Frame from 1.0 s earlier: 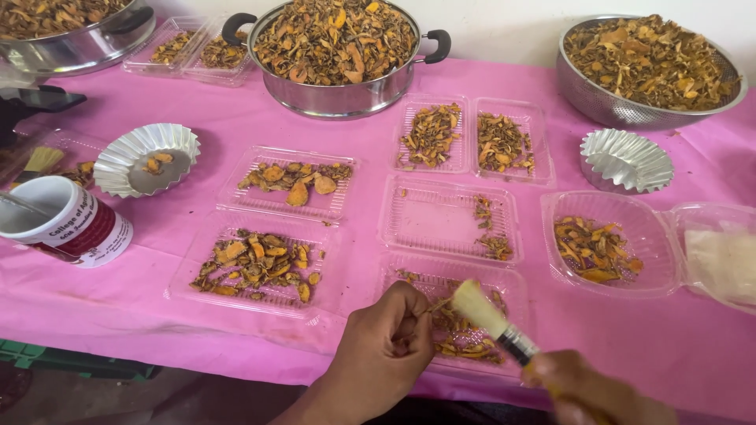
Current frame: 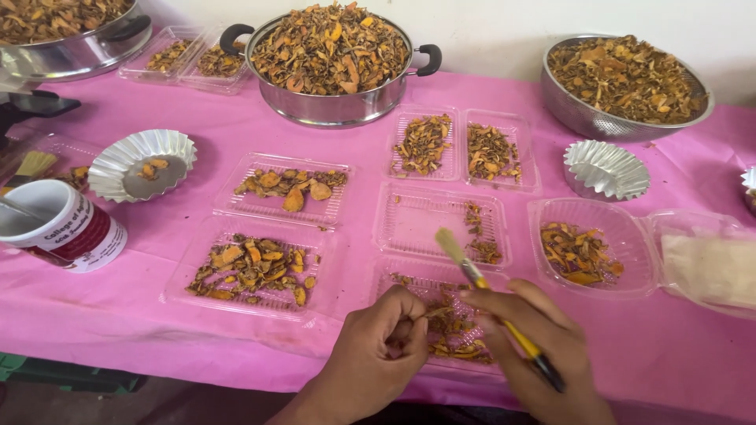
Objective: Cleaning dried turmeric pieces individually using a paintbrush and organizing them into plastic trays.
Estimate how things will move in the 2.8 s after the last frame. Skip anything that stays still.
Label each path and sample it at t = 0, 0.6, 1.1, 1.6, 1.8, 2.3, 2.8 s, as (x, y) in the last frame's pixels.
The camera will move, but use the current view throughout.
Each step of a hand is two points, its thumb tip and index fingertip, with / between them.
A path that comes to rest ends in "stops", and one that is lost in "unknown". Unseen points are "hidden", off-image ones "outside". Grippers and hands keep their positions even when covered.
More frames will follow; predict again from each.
yellow-handled paintbrush: (495, 305) (479, 321) (472, 322) (535, 350) (504, 377) (472, 317) (665, 255)
small dried turmeric piece: (436, 312) (438, 338) (436, 335) (430, 310) (430, 319) (432, 340) (613, 238)
left hand: (426, 332)/(417, 336) (428, 337)/(430, 347) (432, 336)/(430, 346) (426, 317)/(415, 337) (423, 319)/(422, 337) (415, 347)/(417, 351) (417, 334)/(427, 310)
right hand: (479, 325)/(464, 299) (444, 340)/(450, 319) (440, 351)/(441, 328) (561, 361)/(536, 334) (513, 361)/(501, 358) (443, 347)/(450, 327) (617, 243)/(625, 250)

